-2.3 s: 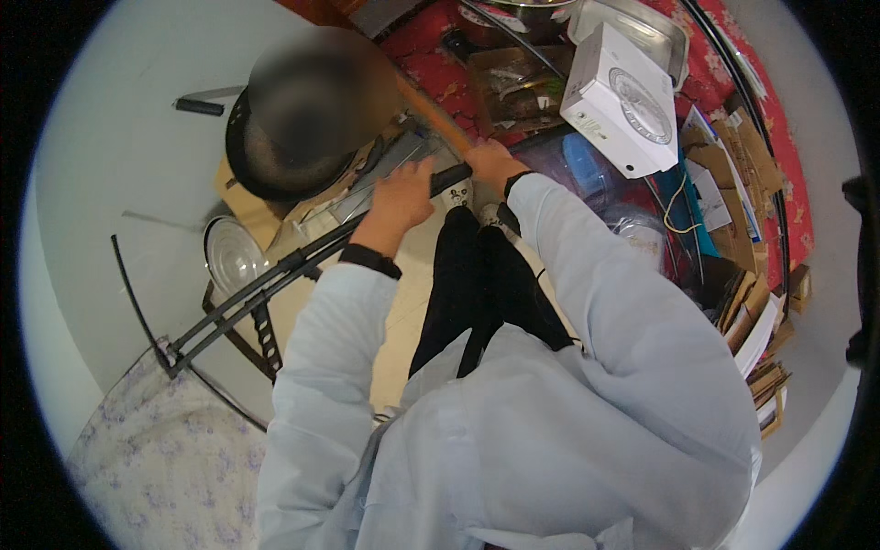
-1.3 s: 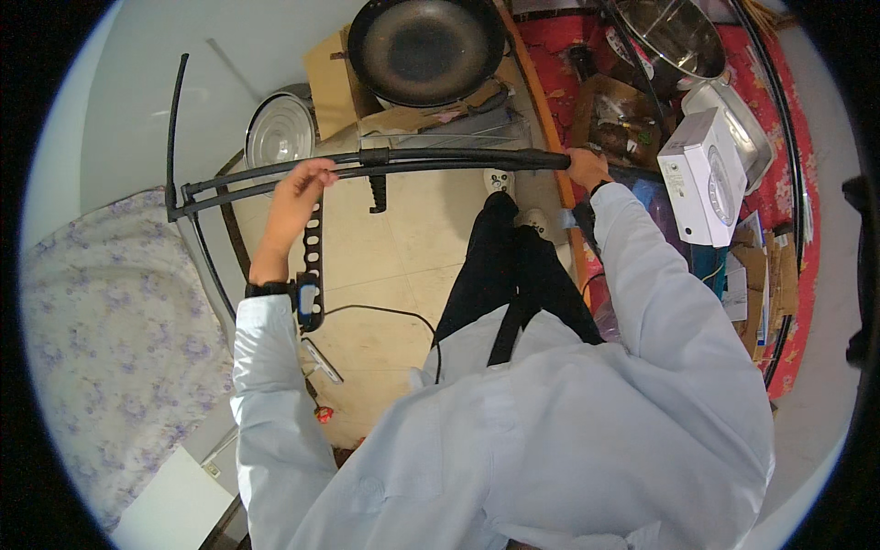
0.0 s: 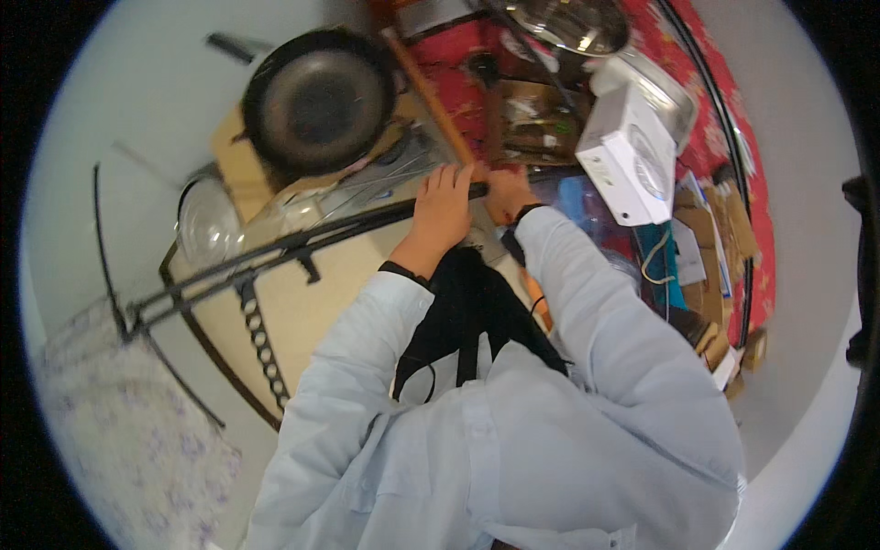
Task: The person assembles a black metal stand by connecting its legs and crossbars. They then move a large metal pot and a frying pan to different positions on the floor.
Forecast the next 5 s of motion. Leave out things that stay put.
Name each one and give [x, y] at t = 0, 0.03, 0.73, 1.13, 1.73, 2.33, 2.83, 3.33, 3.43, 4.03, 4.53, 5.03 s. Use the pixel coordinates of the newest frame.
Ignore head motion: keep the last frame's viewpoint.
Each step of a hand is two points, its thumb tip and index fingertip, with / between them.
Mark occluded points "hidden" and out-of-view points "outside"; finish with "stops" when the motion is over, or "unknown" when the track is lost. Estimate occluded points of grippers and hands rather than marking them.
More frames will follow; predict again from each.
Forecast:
black metal clothes stand: [378, 217] [391, 213] [514, 182] [508, 187] [505, 184] [473, 190] [466, 191] [467, 188] [474, 185] hidden hidden hidden
white printed cardboard box: [628, 155] [628, 155] [628, 155] [632, 154] [631, 152] [657, 168] [700, 191] [674, 166] [678, 165] [768, 268] [753, 417] [721, 425]
left hand: [452, 213]/[452, 170] [467, 208]/[470, 164] [503, 213]/[493, 204] [497, 210]/[479, 202] [491, 204]/[469, 196] [456, 209]/[443, 194] [450, 203]/[438, 196] [452, 198]/[441, 193] [458, 196]/[447, 189] [730, 233]/[734, 212] [733, 391]/[747, 374] [719, 382]/[732, 369]
right hand: [488, 191]/[488, 178] [488, 194]/[488, 179] [604, 201]/[596, 209] [644, 200]/[623, 192] [640, 195]/[623, 188] [659, 227]/[650, 225] [702, 233]/[690, 220] [682, 213]/[671, 204] [684, 212]/[673, 203] [738, 318]/[729, 299] [726, 433]/[718, 426] [703, 424]/[697, 424]

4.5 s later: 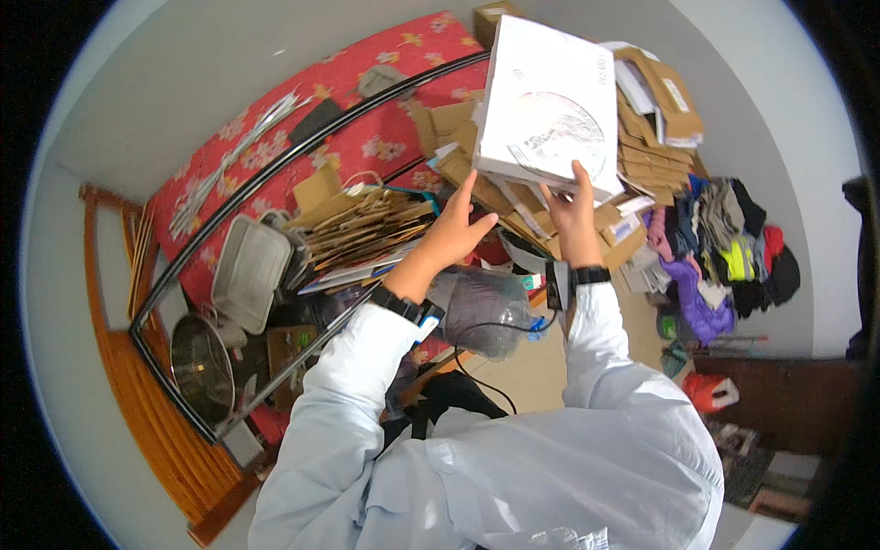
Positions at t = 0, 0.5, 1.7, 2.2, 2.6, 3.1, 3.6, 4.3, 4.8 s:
black metal clothes stand: hidden hidden [326, 372] [328, 374] [329, 371] [333, 363] [330, 345] [489, 242] [354, 363]
white printed cardboard box: [547, 107] [572, 142] [539, 168] stops
left hand: [494, 215]/[472, 171] [491, 219]/[477, 183] [345, 376]/[333, 375] [353, 375]/[343, 376] [349, 377]/[342, 381] [346, 368]/[342, 369] [414, 298]/[416, 293] [464, 255]/[466, 250] [473, 268]/[471, 263]
right hand: [576, 163]/[569, 162] [572, 176]/[575, 174] [344, 314]/[337, 297] [343, 277]/[343, 274] [342, 286]/[340, 283] [352, 293]/[344, 283] [492, 261]/[497, 241] [526, 243]/[529, 235] [532, 247]/[528, 247]

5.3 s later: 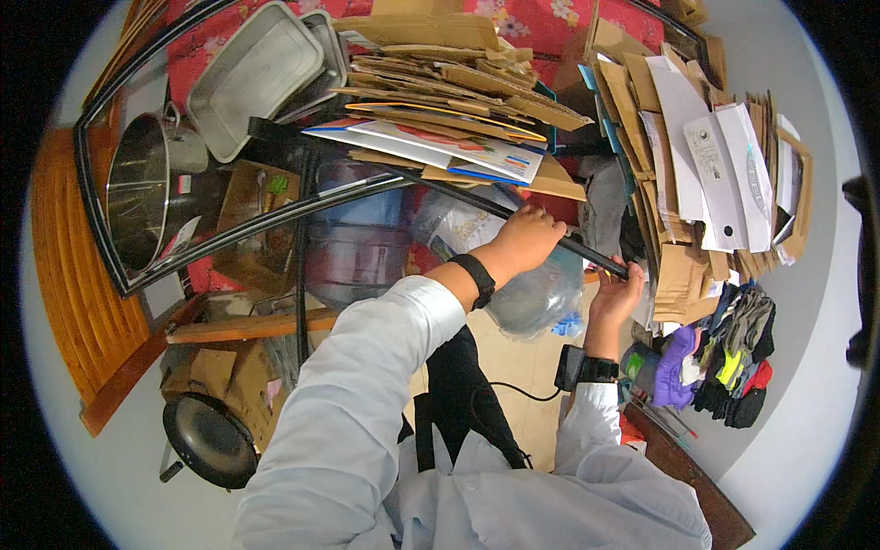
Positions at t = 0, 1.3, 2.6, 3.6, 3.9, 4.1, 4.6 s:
black metal clothes stand: [301, 296] [300, 256] [246, 269] [249, 260] stops
left hand: [544, 239]/[550, 230] [320, 265]/[307, 261] [260, 276]/[243, 272] [268, 270]/[250, 264] stops
right hand: [636, 267]/[632, 264] [454, 163]/[470, 144] [373, 152]/[377, 137] [370, 109]/[372, 92] [377, 111]/[380, 100] [393, 117]/[395, 106] [395, 117]/[386, 92]

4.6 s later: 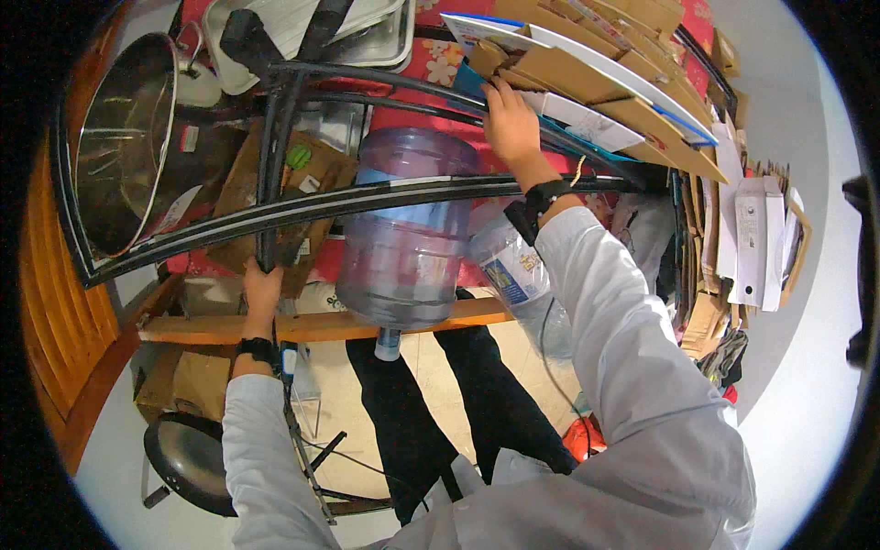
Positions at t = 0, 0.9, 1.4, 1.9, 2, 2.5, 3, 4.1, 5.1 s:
black metal clothes stand: [265, 254] [276, 255] [273, 248] [271, 246] [269, 246] [274, 242] [279, 240] [323, 181] [332, 187]
large black rectangular metal frame: [378, 195] [378, 195] [378, 195] [378, 195] [378, 195] [378, 195] [378, 195] [378, 195] [357, 164]
left hand: [278, 265]/[265, 260] [283, 267]/[266, 255] [285, 265]/[271, 257] [285, 259]/[272, 254] [287, 259]/[275, 256] [291, 264]/[283, 253] [298, 262]/[296, 252] [338, 207]/[341, 213] [339, 212]/[344, 215]
right hand: [486, 115]/[485, 85] [451, 115]/[459, 103] [477, 113]/[486, 102] [486, 66]/[495, 62] [486, 56]/[499, 54] [499, 25]/[504, 15] [544, 1]/outside outside [338, 215]/[327, 147]

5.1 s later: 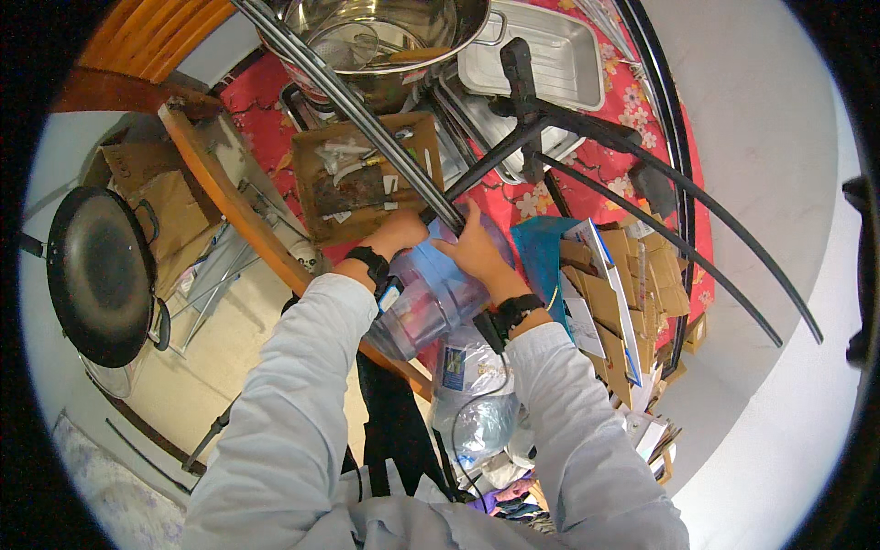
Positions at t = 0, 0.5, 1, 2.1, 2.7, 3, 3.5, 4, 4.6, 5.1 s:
black metal clothes stand: [430, 213] [411, 214] [347, 250] [255, 408] [238, 450] [230, 449] [234, 448] [223, 427] [232, 450] [219, 473]
large black rectangular metal frame: [447, 213] [473, 219] [498, 220] [493, 196] [477, 187] [476, 181] [469, 203] [503, 243] stops
left hand: [419, 232]/[415, 236] [399, 233]/[392, 225] [337, 278]/[329, 276] [257, 429]/[257, 425] [247, 473]/[248, 471] [241, 473]/[239, 471] [245, 470]/[234, 465] [234, 450]/[230, 451] [248, 468]/[230, 456] [239, 497]/[225, 487]
right hand: [436, 240]/[471, 198] [474, 239]/[482, 217] [500, 246]/[503, 214] [505, 207]/[508, 198] [480, 201]/[483, 197] [482, 198]/[486, 192] [473, 211]/[473, 210] [395, 321]/[398, 316] [224, 458]/[236, 421] [206, 473]/[208, 442]

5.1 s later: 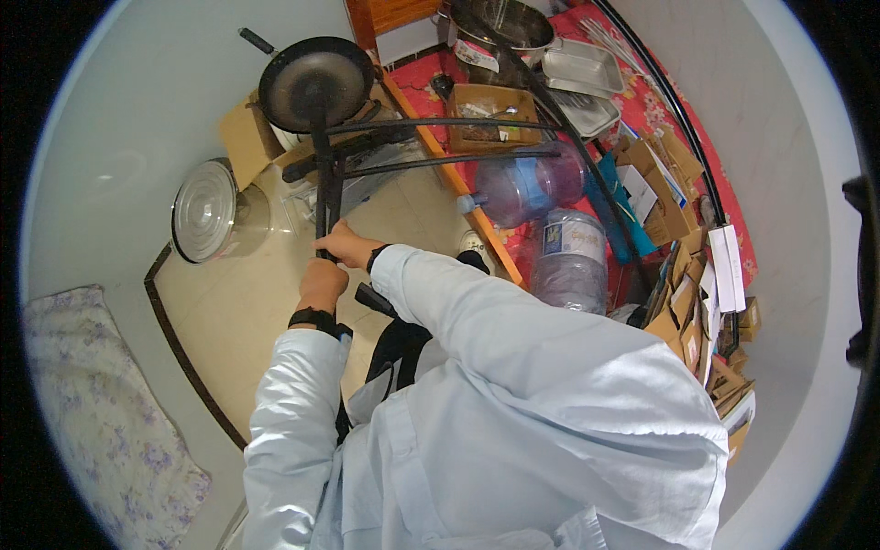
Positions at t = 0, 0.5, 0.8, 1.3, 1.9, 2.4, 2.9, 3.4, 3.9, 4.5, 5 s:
black metal clothes stand: [327, 247] [282, 282] [288, 239] [405, 83] outside hidden hidden outside [215, 510] [370, 488] [446, 488]
left hand: [336, 272]/[321, 268] [288, 307]/[285, 307] [294, 271]/[293, 265] [402, 115]/[375, 100] outside unknown
right hand: [313, 244]/[331, 226] [268, 269]/[292, 237] [279, 218]/[307, 187] [411, 59]/[436, 49] unknown

